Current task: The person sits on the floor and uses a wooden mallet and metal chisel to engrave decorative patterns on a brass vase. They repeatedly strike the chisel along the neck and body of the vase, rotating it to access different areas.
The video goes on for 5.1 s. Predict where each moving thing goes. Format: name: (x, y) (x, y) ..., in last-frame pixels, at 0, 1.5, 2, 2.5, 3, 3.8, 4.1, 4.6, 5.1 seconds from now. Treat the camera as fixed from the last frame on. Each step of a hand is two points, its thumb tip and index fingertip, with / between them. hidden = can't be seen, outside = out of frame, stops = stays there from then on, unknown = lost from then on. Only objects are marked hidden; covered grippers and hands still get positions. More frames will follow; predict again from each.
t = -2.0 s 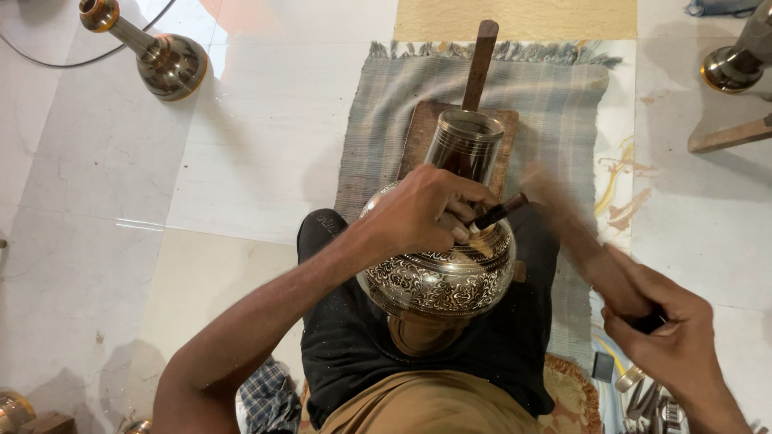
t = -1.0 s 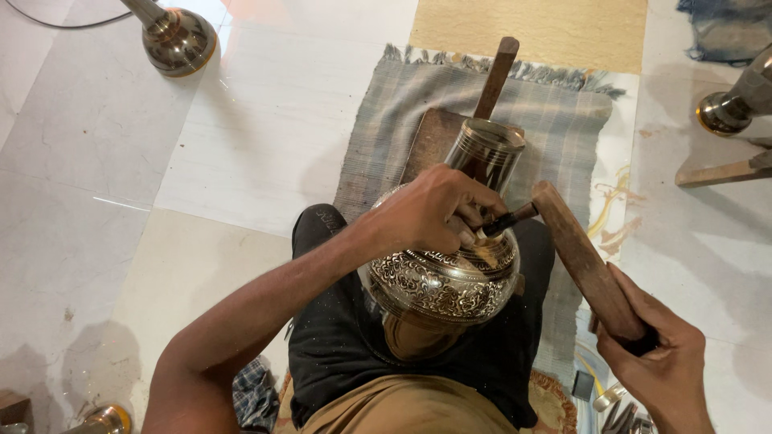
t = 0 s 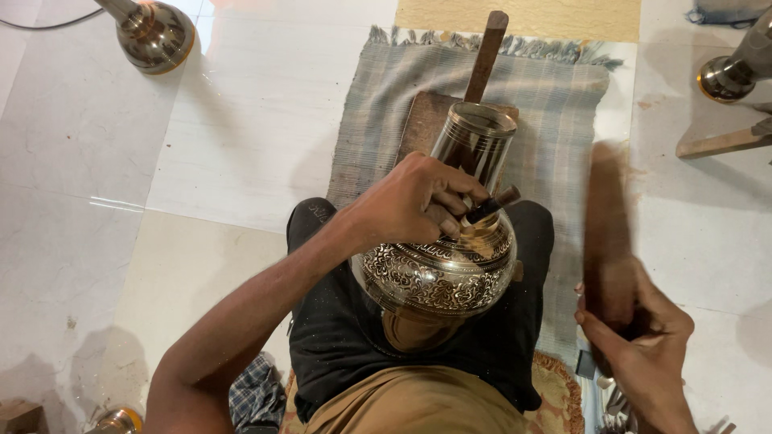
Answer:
engraved brass vase: (443, 231) (444, 235) (444, 234) (443, 240) (443, 242) (439, 246) (440, 249) (445, 250) (452, 246)
wooden stick mallet: (608, 247) (583, 252) (600, 262) (605, 241) (581, 246) (594, 247) (616, 234) (602, 244) (616, 270)
left hand: (436, 224)/(485, 194) (438, 221)/(477, 201) (440, 226)/(476, 198) (444, 225)/(476, 203) stops
right hand: (584, 311)/(606, 252) (587, 311)/(612, 258) (584, 314)/(602, 251) (591, 309)/(615, 247) (591, 304)/(616, 250) (596, 310)/(617, 271) (600, 315)/(621, 260) (593, 311)/(620, 255) (601, 317)/(632, 253)

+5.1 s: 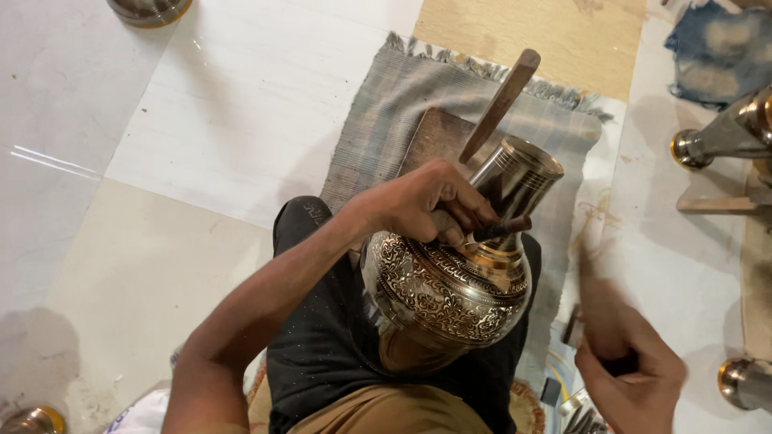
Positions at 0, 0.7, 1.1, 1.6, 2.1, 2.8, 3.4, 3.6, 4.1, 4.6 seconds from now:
wooden stick mallet: (601, 304) (562, 329) (579, 296) (628, 287) (635, 288) (637, 280) (617, 281) (614, 283) (638, 278) (618, 279)
small dark metal chisel: (501, 229) (501, 231) (507, 238) (516, 232) (516, 230) stops
left hand: (457, 232)/(490, 221) (470, 237)/(518, 217) (471, 243)/(519, 226) (472, 242)/(520, 222) (475, 244)/(519, 223) (477, 242)/(518, 219) stops
right hand: (579, 344)/(618, 291) (528, 375)/(572, 332) (557, 361)/(595, 309) (616, 342)/(644, 301) (619, 349)/(644, 304) (619, 344)/(644, 286) (615, 338)/(647, 293) (616, 346)/(642, 290) (622, 346)/(651, 291) (623, 345)/(648, 286)

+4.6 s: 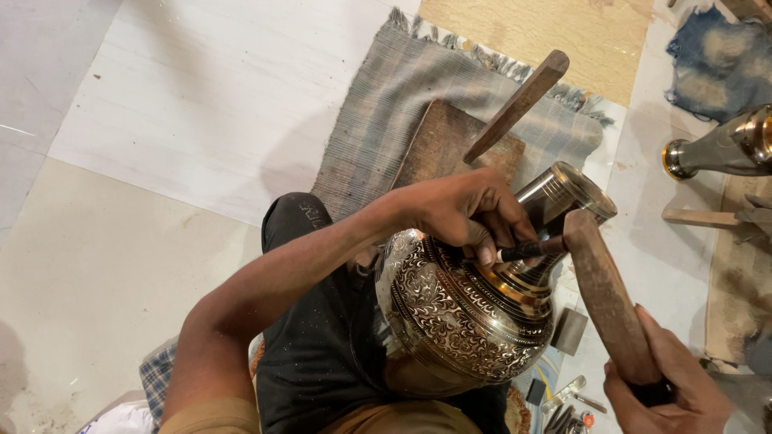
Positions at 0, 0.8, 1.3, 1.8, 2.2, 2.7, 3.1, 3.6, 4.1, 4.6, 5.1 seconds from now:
engraved brass vase: (480, 283) (482, 284) (485, 288) (486, 284) (487, 288) (485, 290) (486, 291) (480, 288) (487, 270) (418, 251) (443, 245)
wooden stick mallet: (613, 306) (626, 315) (708, 315) (633, 314) (694, 329) (635, 320) (707, 320) (669, 343) (542, 375) (470, 370) (477, 356)
small dark metal chisel: (531, 251) (532, 251) (535, 250) (535, 250) (537, 251) (534, 254) (536, 253) (526, 246) (386, 170) (374, 165) (358, 157)
left hand: (489, 261)/(533, 245) (490, 261)/(534, 247) (495, 263)/(541, 248) (492, 263)/(540, 248) (492, 262)/(538, 250) (492, 264)/(538, 251) (489, 270)/(536, 250) (486, 267)/(531, 244) (380, 176)/(397, 178) (392, 163)/(399, 185) (376, 176)/(352, 154)
right hand: (610, 370)/(642, 317) (627, 378)/(657, 325) (638, 383)/(664, 327) (643, 375)/(665, 346) (641, 371)/(661, 343) (642, 380)/(662, 341) (638, 369)/(669, 341) (653, 375)/(660, 322) (517, 380)/(512, 367) (439, 405)/(447, 380) (452, 363)/(453, 350)

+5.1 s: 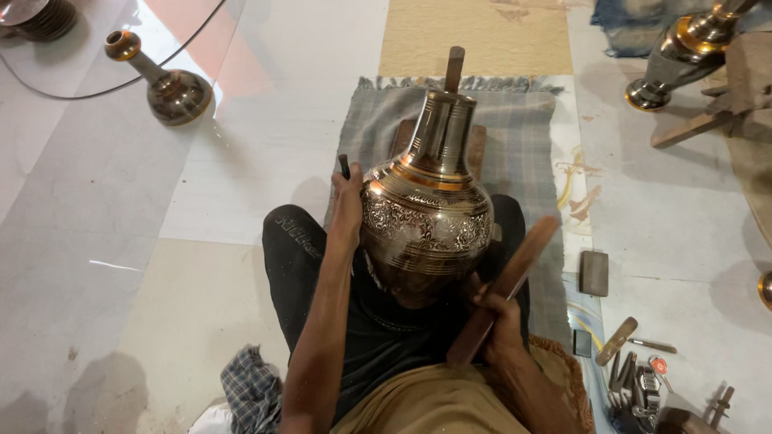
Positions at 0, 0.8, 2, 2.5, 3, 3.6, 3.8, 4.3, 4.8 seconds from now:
engraved brass vase: (427, 205) (415, 205) (452, 167) (454, 173) (454, 178) (455, 181) stops
wooden stick mallet: (503, 291) (481, 280) (525, 273) (524, 221) (542, 226) (544, 212) (553, 203) (547, 219) (548, 232)
small dark metal chisel: (344, 168) (337, 170) (467, 159) (475, 173) (469, 177) (471, 177) (471, 179) (471, 183) (472, 186)
left hand: (353, 168)/(345, 173) (359, 173)/(348, 193) (451, 176)/(464, 150) (432, 182)/(473, 161) (434, 182)/(470, 166) (433, 185)/(471, 168) (436, 187)/(470, 170) (441, 196)/(475, 173) (441, 192)/(476, 180)
right hand: (483, 302)/(482, 294) (462, 290)/(463, 277) (503, 309)/(508, 295) (534, 269)/(546, 222) (569, 262)/(560, 225) (575, 262)/(565, 206) (570, 259)/(563, 206) (571, 268)/(567, 214) (577, 287)/(570, 230)

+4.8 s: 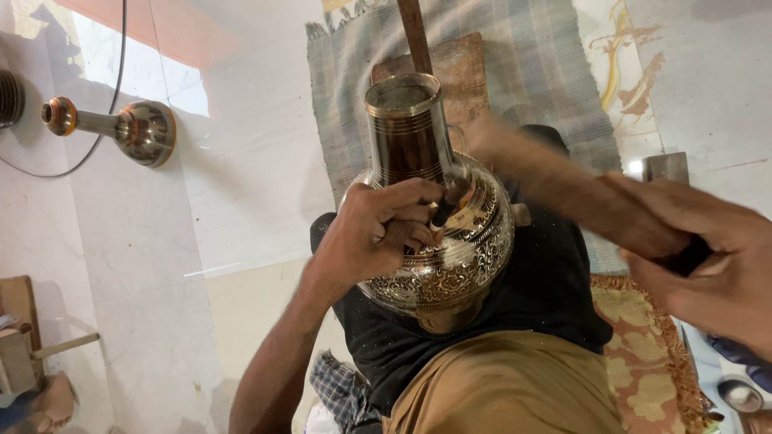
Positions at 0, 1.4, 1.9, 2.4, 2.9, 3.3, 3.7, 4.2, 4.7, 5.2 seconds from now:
engraved brass vase: (425, 216) (424, 216) (415, 221) (414, 223) (414, 220) (407, 222) (409, 224) (404, 228) (407, 223) (421, 217)
wooden stick mallet: (585, 198) (577, 181) (613, 148) (594, 175) (585, 206) (618, 195) (636, 183) (608, 200) (616, 170) (569, 188)
small dark metal chisel: (445, 207) (434, 197) (444, 203) (446, 208) (453, 208) (450, 212) (457, 213) (453, 201) (450, 201) (428, 196)
left hand: (409, 230)/(445, 202) (399, 222)/(436, 183) (409, 227)/(436, 196) (414, 234)/(440, 192) (410, 244)/(443, 196) (406, 231)/(441, 196) (413, 230)/(450, 205) (414, 222)/(448, 195) (405, 232)/(440, 194) (392, 224)/(419, 189)
right hand: (645, 273)/(618, 188) (604, 255)/(599, 182) (613, 246)/(621, 157) (620, 253)/(607, 173) (621, 270)/(607, 190) (623, 272)/(626, 197) (618, 277)/(619, 202) (615, 276)/(615, 200) (615, 246)/(615, 179) (597, 260)/(596, 188)

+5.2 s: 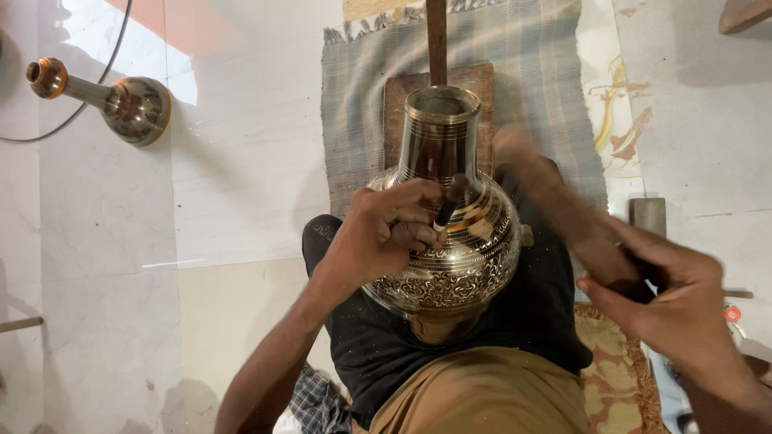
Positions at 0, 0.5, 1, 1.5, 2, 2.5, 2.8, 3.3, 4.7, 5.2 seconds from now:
engraved brass vase: (439, 224) (442, 225) (439, 225) (437, 226) (436, 226) (436, 228) (436, 225) (437, 227) (429, 226) (416, 233)
wooden stick mallet: (573, 217) (567, 218) (564, 231) (568, 237) (574, 246) (581, 232) (573, 225) (645, 145) (599, 213) (612, 211)
small dark metal chisel: (449, 205) (450, 212) (450, 215) (454, 219) (458, 222) (458, 212) (453, 204) (441, 208) (448, 218) (451, 217)
left hand: (408, 227)/(442, 196) (414, 230)/(447, 198) (429, 235)/(450, 208) (421, 229)/(455, 208) (420, 228)/(458, 211) (423, 233)/(460, 201) (418, 231)/(449, 197) (406, 230)/(435, 195) (404, 231)/(441, 208) (404, 232)/(446, 207)
right hand: (592, 287)/(599, 220) (609, 280)/(593, 205) (615, 287)/(617, 216) (618, 294)/(609, 225) (614, 310)/(615, 239) (620, 291)/(611, 217) (618, 286)/(600, 217) (609, 253)/(605, 194) (603, 291)/(593, 214) (593, 280)/(599, 210)

